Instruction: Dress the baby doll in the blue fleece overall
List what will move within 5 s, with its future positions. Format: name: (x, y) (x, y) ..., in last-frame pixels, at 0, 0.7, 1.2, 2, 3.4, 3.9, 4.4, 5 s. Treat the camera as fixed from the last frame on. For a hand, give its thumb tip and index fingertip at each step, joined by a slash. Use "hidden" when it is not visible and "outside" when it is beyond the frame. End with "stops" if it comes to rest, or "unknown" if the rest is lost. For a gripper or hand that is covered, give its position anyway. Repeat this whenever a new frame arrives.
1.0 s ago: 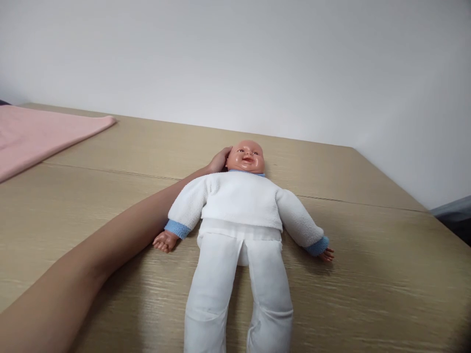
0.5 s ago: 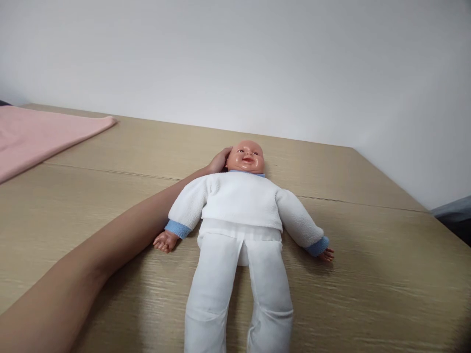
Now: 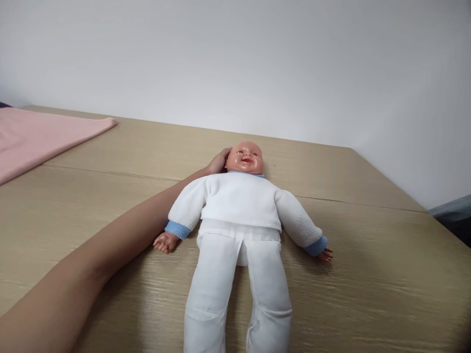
left hand: (235, 144)/(242, 150) (227, 146)/(236, 150) (212, 155)/(222, 156) (199, 171)/(209, 172) outside unknown
right hand: (244, 251)/(262, 261) outside unknown

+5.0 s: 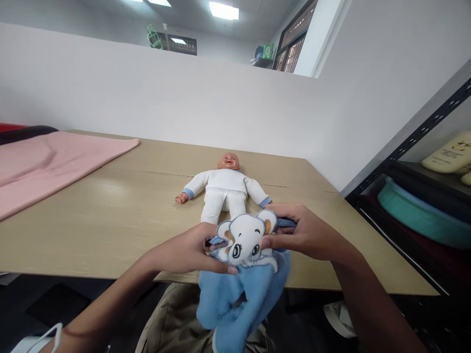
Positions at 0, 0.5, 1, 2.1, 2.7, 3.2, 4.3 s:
blue fleece overall with animal face: (244, 275) (230, 274) (225, 283) (220, 246) (217, 256) (215, 255) (216, 259)
left hand: (235, 273)/(231, 252) (227, 276)/(223, 258) (218, 285)/(230, 257) (204, 239)/(204, 250) (204, 241)/(199, 227) (201, 239)/(197, 224) (204, 253)/(205, 228)
right hand: (257, 243)/(261, 236) (243, 248)/(230, 235) (233, 265)/(228, 255) unknown

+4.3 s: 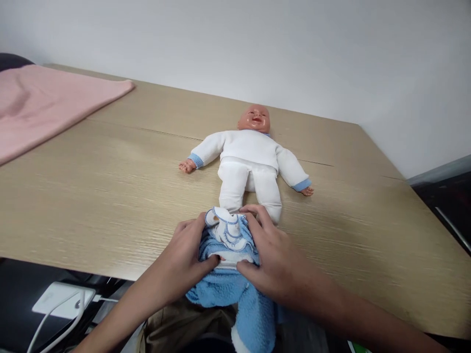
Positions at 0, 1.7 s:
blue fleece overall with animal face: (231, 267) (239, 229)
left hand: (215, 252)/(217, 217) (217, 225)/(226, 203)
right hand: (245, 254)/(233, 222) (237, 228)/(242, 218)

